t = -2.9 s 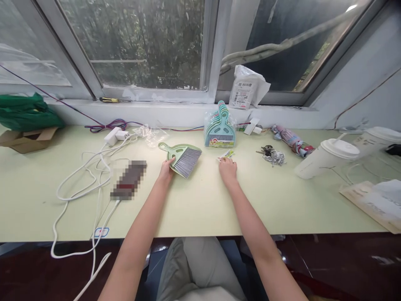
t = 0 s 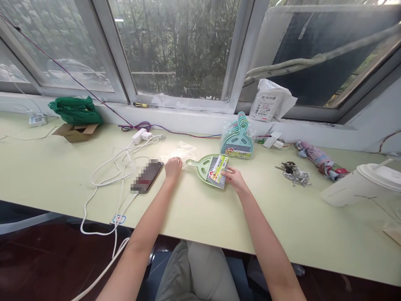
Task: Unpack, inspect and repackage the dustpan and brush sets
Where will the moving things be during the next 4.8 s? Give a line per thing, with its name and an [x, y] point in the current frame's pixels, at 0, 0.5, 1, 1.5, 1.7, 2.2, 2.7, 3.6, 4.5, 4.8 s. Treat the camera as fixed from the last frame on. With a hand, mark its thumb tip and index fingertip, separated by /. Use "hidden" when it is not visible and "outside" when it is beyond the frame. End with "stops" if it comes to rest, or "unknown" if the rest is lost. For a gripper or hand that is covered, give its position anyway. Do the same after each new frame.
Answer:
green dustpan and brush set: [209, 169] [210, 164] [214, 158] [216, 155] [219, 154] [216, 154] [221, 155] [204, 157] [215, 163] [228, 155]
colorful paper label card: [219, 169] [215, 166] [219, 163] [222, 162] [224, 161] [220, 162] [224, 161] [206, 163] [214, 169] [226, 163]
clear plastic bag: [179, 153] [199, 148] [207, 145] [209, 147] [213, 147] [210, 148] [217, 151] [207, 160] [214, 166] [228, 157]
left hand: [183, 161]/[184, 162] [202, 164]/[202, 159] [200, 155]/[205, 155] [211, 164]/[212, 160] [213, 165]/[211, 159] [208, 164]/[201, 157] unknown
right hand: [221, 172]/[223, 167] [216, 170]/[219, 167] [220, 167]/[223, 164] [220, 167]/[225, 164] [221, 166]/[227, 164] [218, 167]/[224, 165] [223, 167]/[230, 165] [223, 172]/[221, 162] [225, 170]/[228, 161] [237, 166]/[245, 159]

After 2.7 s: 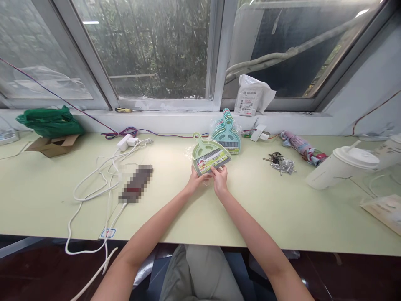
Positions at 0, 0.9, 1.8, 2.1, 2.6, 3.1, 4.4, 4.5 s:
green dustpan and brush set: [208, 154] [193, 158] [203, 163] [216, 153] [235, 147] [225, 139] [226, 142] [226, 142]
colorful paper label card: [212, 160] [195, 164] [204, 169] [215, 161] [233, 156] [225, 148] [223, 151] [223, 151]
clear plastic bag: [203, 150] [194, 160] [203, 165] [215, 155] [235, 148] [225, 139] [225, 143] [225, 143]
right hand: [211, 166]/[218, 163] [212, 170]/[209, 161] [214, 168]/[217, 159] [225, 163]/[232, 156] [242, 158]/[250, 155] [236, 148]/[242, 140] [229, 155]/[234, 143] [228, 156]/[231, 145]

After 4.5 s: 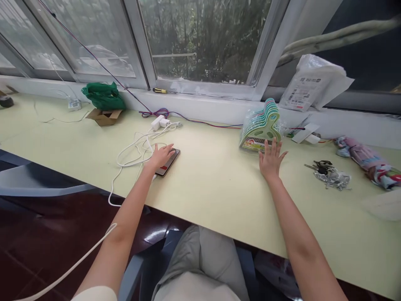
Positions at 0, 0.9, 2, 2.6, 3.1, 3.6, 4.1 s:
black smartphone: [167, 161] [163, 168] [164, 195] stops
left hand: [174, 152]/[174, 146] [168, 180]/[153, 164] [168, 213]/[150, 198] stops
right hand: [261, 153]/[268, 140] [256, 158]/[262, 146] [172, 194]/[167, 193] [174, 192]/[168, 190] [188, 176]/[185, 170] [186, 179]/[184, 171] [185, 177]/[184, 173]

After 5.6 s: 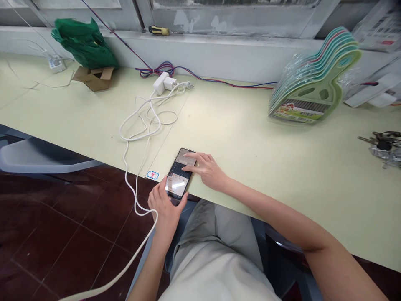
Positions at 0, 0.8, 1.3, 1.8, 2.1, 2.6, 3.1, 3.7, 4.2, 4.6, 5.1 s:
right hand: [201, 168]/[184, 170] [206, 163]/[188, 158] [203, 165]/[184, 162] [203, 166]/[186, 161] [204, 165]/[187, 159] [204, 166]/[185, 161] [201, 166]/[183, 164] [199, 169]/[184, 171] [207, 164]/[188, 154] [211, 164]/[191, 151] [207, 164]/[188, 157]

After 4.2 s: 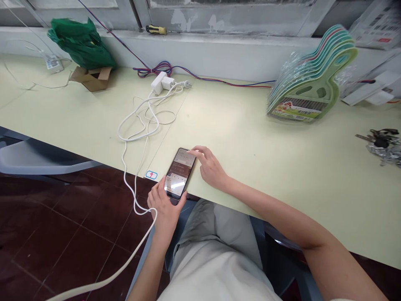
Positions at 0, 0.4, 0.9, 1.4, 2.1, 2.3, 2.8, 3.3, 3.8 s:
right hand: [205, 163]/[186, 154] [209, 164]/[189, 151] [205, 164]/[186, 157] [205, 164]/[184, 159] [200, 166]/[182, 165] [200, 167]/[181, 164] [199, 165]/[180, 163] [196, 168]/[180, 170] [199, 167]/[179, 166]

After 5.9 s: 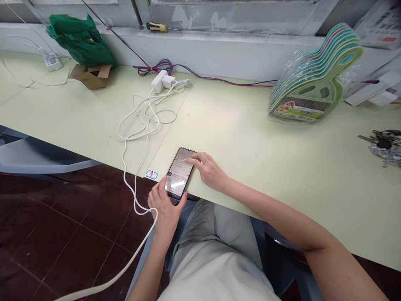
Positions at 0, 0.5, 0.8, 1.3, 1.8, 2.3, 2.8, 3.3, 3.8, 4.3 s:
right hand: [203, 164]/[183, 161] [204, 164]/[185, 159] [202, 164]/[184, 158] [205, 164]/[184, 158] [205, 162]/[185, 154] [203, 162]/[183, 157] [200, 167]/[182, 166] [199, 165]/[183, 166] [194, 173]/[180, 178] [186, 189]/[177, 192]

